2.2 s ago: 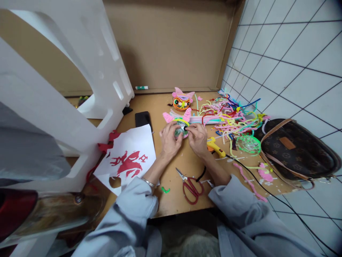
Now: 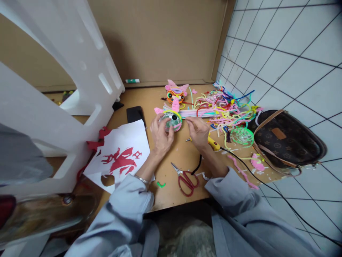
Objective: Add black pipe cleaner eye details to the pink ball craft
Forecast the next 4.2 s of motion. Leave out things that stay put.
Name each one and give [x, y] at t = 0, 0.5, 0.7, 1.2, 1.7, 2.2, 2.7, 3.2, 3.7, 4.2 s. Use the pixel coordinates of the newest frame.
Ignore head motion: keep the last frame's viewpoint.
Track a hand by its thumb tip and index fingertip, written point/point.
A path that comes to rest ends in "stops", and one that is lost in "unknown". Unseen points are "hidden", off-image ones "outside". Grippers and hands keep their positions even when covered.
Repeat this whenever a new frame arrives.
black pipe cleaner: [199, 163] [201, 155] [202, 154] [184, 126] [192, 126] [189, 152] [183, 133] [175, 121] [173, 115] [186, 122]
left hand: [172, 126]/[170, 120] [202, 165]/[194, 165] [197, 167]/[195, 167] [175, 129]/[174, 135] [179, 130]/[177, 137] [179, 142]/[185, 133] [165, 130]/[164, 135] [157, 126]/[160, 135] [152, 126]/[159, 129] [168, 134]/[170, 137]
right hand: [189, 121]/[183, 120] [213, 112]/[209, 110] [215, 113]/[211, 110] [202, 109]/[195, 116] [200, 114]/[191, 117] [174, 144]/[178, 150] [177, 133]/[177, 140] [190, 116]/[189, 123] [197, 113]/[184, 119] [176, 128]/[178, 131]

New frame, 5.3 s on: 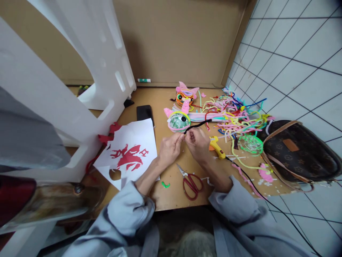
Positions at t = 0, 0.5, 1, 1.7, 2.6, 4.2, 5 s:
black pipe cleaner: [197, 125] [195, 116] [182, 113] [172, 108] [181, 112] [168, 111] [179, 114]
red-handled scissors: [189, 180] [189, 180] [186, 181] [191, 161] [185, 137] [188, 151] [188, 162]
left hand: [183, 136]/[183, 143] [182, 135]/[183, 141] [172, 126]/[174, 131] [169, 124]/[171, 130] [176, 130]/[180, 132] [166, 125]/[171, 126] [176, 131]/[179, 132]
right hand: [189, 132]/[186, 136] [187, 130]/[185, 133] [194, 184]/[190, 178] [192, 166]/[187, 155] [186, 138]/[185, 132] [192, 155]/[187, 146] [214, 146]/[216, 147]

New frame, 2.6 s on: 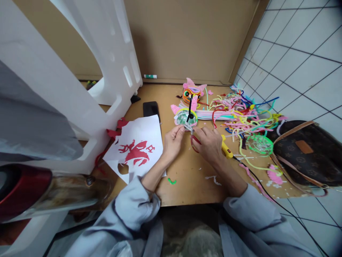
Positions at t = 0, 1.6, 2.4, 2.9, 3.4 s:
black pipe cleaner: [190, 109] [176, 107] [188, 111] [195, 115] [202, 116]
red-handled scissors: [193, 135] [196, 149] [196, 160] stops
left hand: [185, 127]/[188, 130] [175, 122]/[179, 123] [185, 128]/[187, 129] [192, 133]/[192, 139] [192, 132]/[192, 140]
right hand: [193, 135]/[192, 130] [199, 153]/[194, 143] [221, 145]/[223, 146] [195, 131]/[190, 132] [191, 131]/[194, 133]

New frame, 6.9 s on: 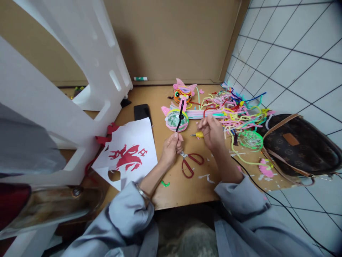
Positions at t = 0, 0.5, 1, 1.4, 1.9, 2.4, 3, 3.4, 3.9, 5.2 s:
black pipe cleaner: [181, 116] [187, 125] [185, 133] [186, 134] [187, 138] [185, 138] [195, 143] [197, 144] stops
left hand: [179, 133]/[181, 142] [184, 136]/[188, 148] [163, 129]/[167, 123] [168, 130]/[170, 129] [173, 133]/[176, 131] [173, 134]/[174, 136] [176, 134]/[177, 132] [178, 139]/[182, 136] stops
right hand: [211, 112]/[206, 125] [186, 128]/[183, 135] [189, 136]/[190, 142] [188, 137]/[190, 144] [185, 135]/[181, 139] [181, 137]/[182, 141] [186, 137]/[186, 141] [189, 139]/[191, 144] [188, 138]/[190, 145] [185, 142]/[188, 147]

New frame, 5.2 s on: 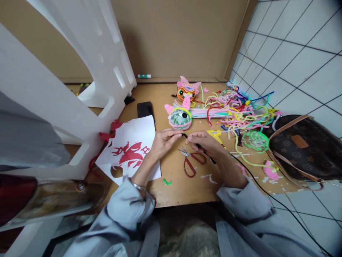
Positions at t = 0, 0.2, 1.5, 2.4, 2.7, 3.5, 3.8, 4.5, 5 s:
black pipe cleaner: [199, 146] [198, 146] [187, 135] [186, 137] [188, 137] [193, 137] [192, 140] [186, 137] [189, 137]
left hand: [182, 136]/[184, 133] [182, 135]/[183, 133] [184, 135]/[183, 138] [183, 135]/[181, 138] [183, 133]/[181, 136] [184, 135]/[183, 139] stops
right hand: [188, 141]/[190, 146] [188, 141]/[186, 145] [185, 137]/[183, 137] [185, 140]/[184, 145] [188, 137]/[185, 141] [187, 137]/[184, 139] [185, 139]/[182, 141] [185, 138]/[185, 144] [187, 136]/[184, 138]

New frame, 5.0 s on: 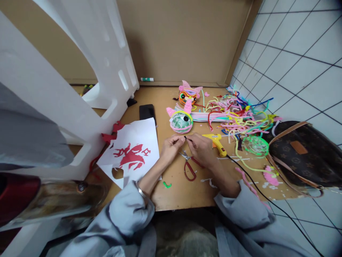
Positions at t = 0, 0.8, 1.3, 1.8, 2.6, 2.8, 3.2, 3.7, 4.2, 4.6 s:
left hand: [185, 139]/[186, 143] [183, 137]/[180, 147] [183, 135]/[181, 143] [182, 134]/[178, 141] [185, 136]/[183, 143] [187, 138]/[186, 143] [186, 144]/[182, 150] [185, 139]/[182, 142] stops
right hand: [188, 139]/[185, 141] [185, 141]/[184, 141] [187, 139]/[181, 137] [187, 141]/[181, 139] [185, 140]/[182, 138] [186, 140]/[184, 138] [185, 147]/[182, 146] [186, 142]/[184, 140] [186, 141]/[183, 143] [187, 139]/[184, 138]

